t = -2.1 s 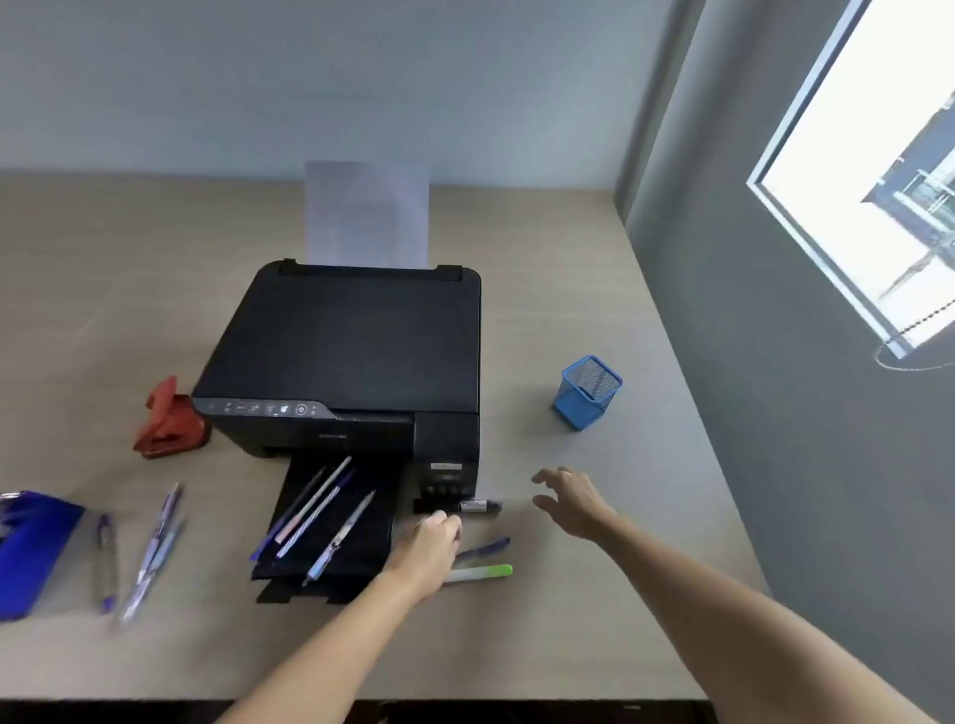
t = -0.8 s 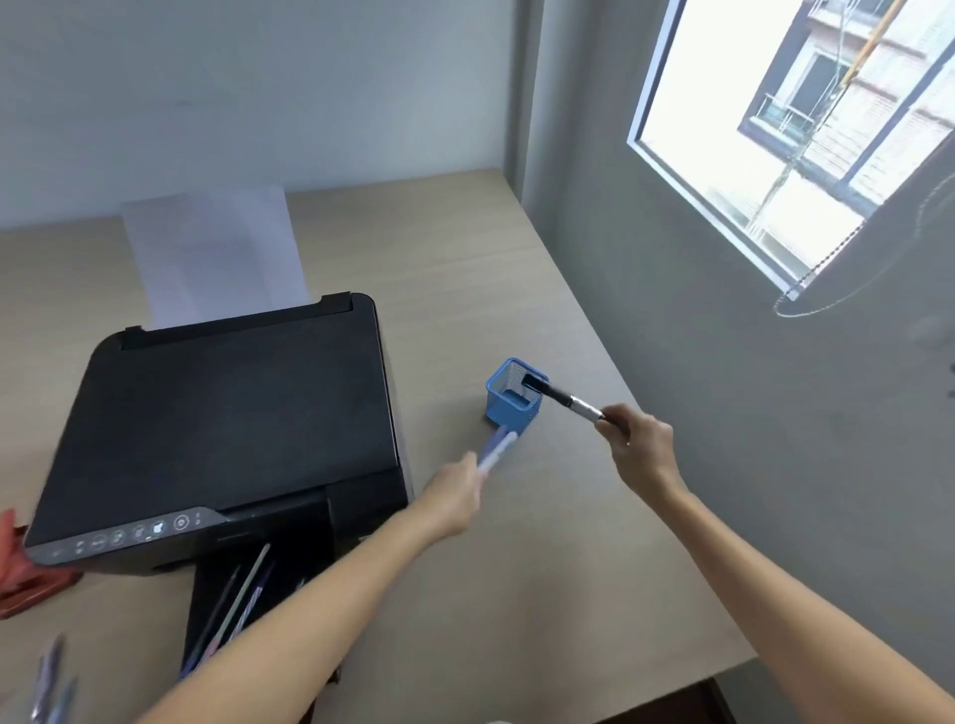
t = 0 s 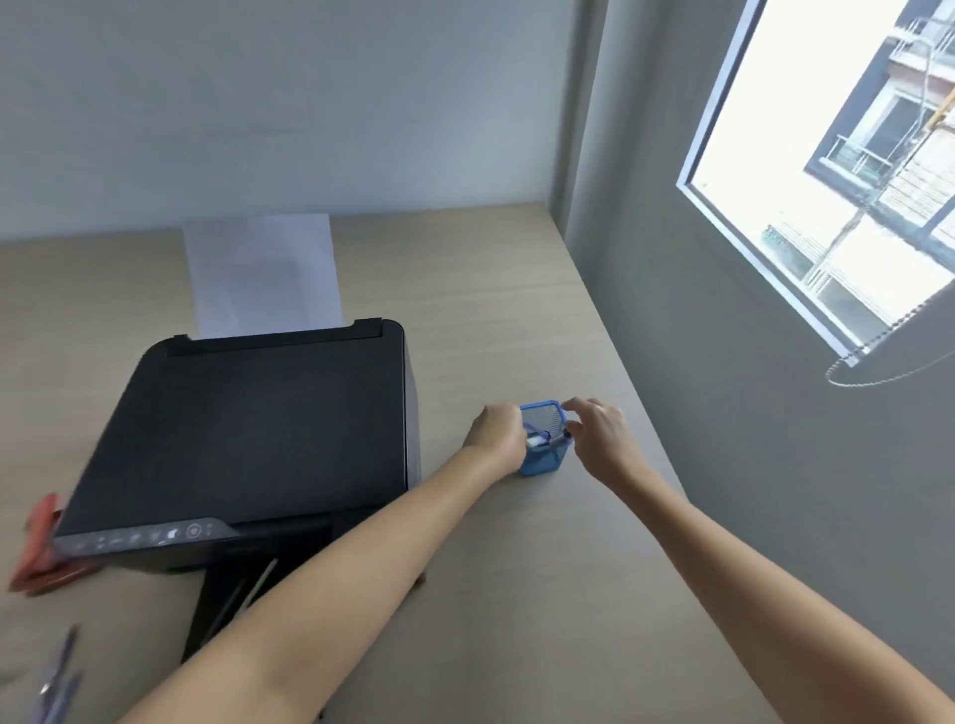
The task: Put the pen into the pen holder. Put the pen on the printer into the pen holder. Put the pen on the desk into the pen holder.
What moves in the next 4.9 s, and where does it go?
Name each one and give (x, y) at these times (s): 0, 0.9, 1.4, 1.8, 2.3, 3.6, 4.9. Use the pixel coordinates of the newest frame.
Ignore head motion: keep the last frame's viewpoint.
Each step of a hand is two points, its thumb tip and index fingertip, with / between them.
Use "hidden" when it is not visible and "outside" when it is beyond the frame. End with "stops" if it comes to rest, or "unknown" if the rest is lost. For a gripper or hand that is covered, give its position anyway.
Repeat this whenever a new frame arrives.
blue pen and green-capped white pen: (534, 440) (495, 457) (495, 457) (495, 457) (495, 457) hidden hidden
dark blue pen and pastel pen: (246, 597) (250, 616) (255, 595) (224, 598) (108, 679) (515, 433) hidden
pair of blue-and-white pens: hidden (236, 669) (240, 664) (239, 653) (200, 657) (557, 404) hidden
left hand: (514, 434)/(511, 434) (196, 643)/(194, 626) (204, 628)/(191, 609) (163, 646)/(166, 644) (58, 706)/(71, 719) (507, 419)/(512, 424) outside
right hand: (578, 426)/(570, 415) (264, 700)/(240, 679) (277, 671)/(277, 663) (264, 664)/(264, 642) (229, 632)/(187, 631) (546, 397)/(554, 396) outside

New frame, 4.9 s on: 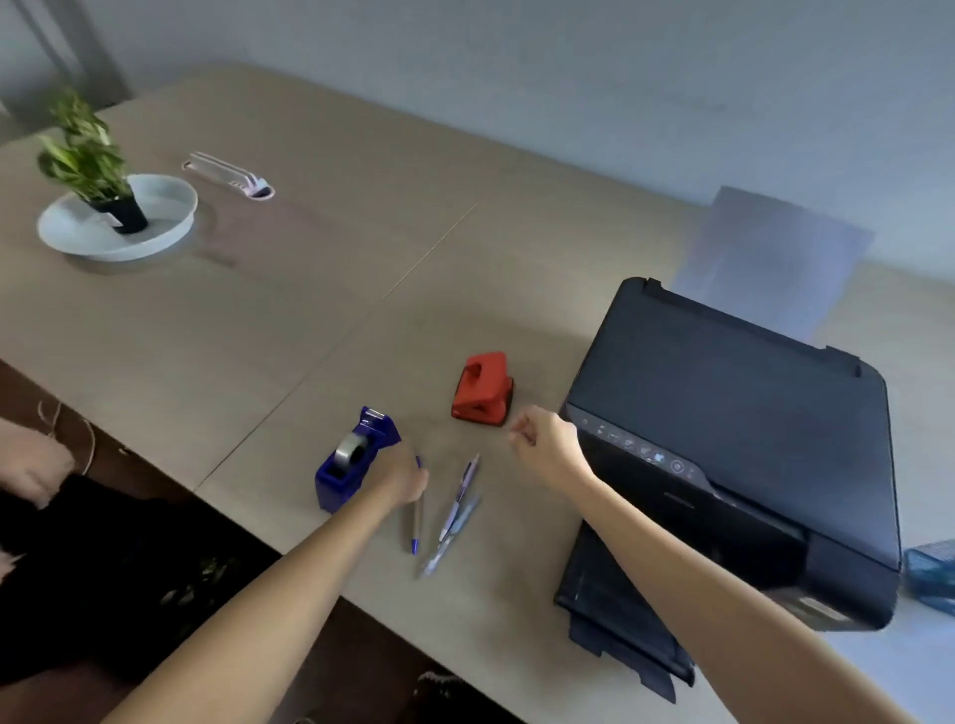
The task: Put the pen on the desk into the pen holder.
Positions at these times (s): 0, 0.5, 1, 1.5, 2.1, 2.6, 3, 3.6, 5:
blue-capped tan pen and purple pen: (439, 503) (416, 480) (462, 475) (442, 432) outside outside outside outside outside
light blue pen: (452, 536) (452, 536) (457, 558) (520, 527) outside outside outside outside outside
blue mesh pen holder: (933, 576) (933, 576) (933, 576) (933, 576) (933, 576) (933, 576) (933, 576) (950, 577) (917, 528)
left hand: (416, 468)/(412, 485) (414, 483)/(410, 487) (449, 485)/(449, 492) (448, 429)/(461, 417) outside outside outside outside (843, 299)/(818, 321)
right hand: (519, 438)/(513, 439) (468, 504)/(471, 528) (484, 521)/(487, 521) (523, 498)/(529, 500) outside outside outside outside outside/(897, 372)

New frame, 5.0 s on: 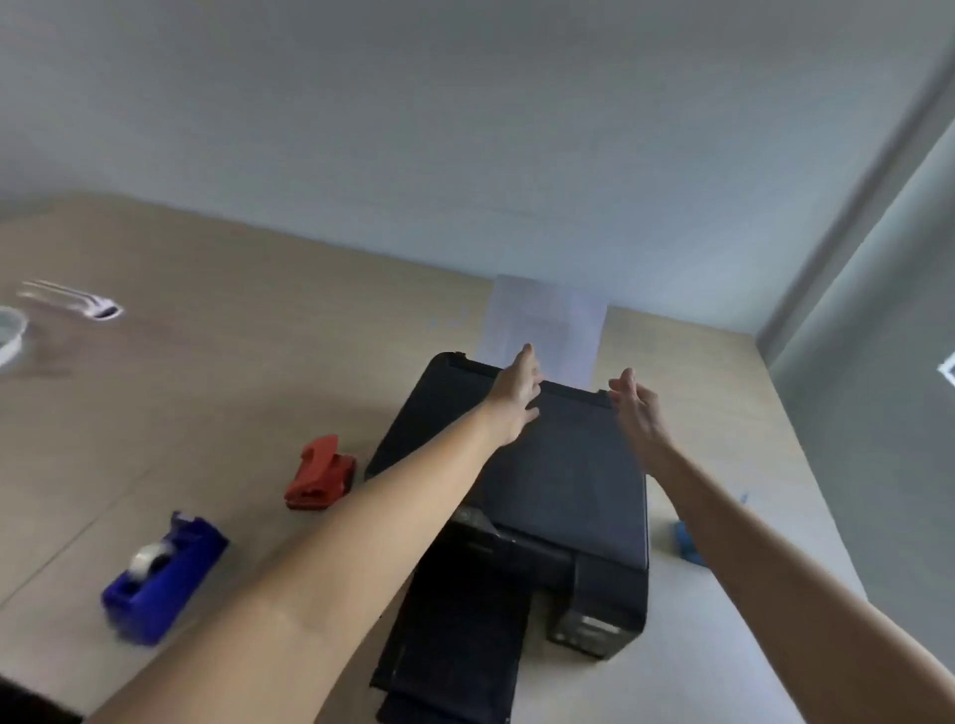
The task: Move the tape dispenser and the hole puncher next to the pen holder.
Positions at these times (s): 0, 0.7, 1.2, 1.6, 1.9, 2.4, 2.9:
blue tape dispenser: (164, 578) (174, 570) (148, 576) (283, 472) (554, 503) (727, 637) (708, 614)
red hole puncher: (319, 475) (308, 477) (297, 464) (427, 356) (696, 416) (857, 641) (736, 611)
left hand: (532, 348)/(539, 367) (165, 593)/(155, 569) (155, 564)/(139, 559) (282, 471)/(288, 462) (573, 512)/(545, 501) (767, 646)/(736, 624) (744, 615)/(713, 598)
right hand: (626, 368)/(610, 398) (295, 467)/(314, 470) (282, 464)/(279, 464) (436, 366)/(435, 369) (730, 436)/(743, 448) (898, 662)/(888, 654) (779, 630)/(768, 623)

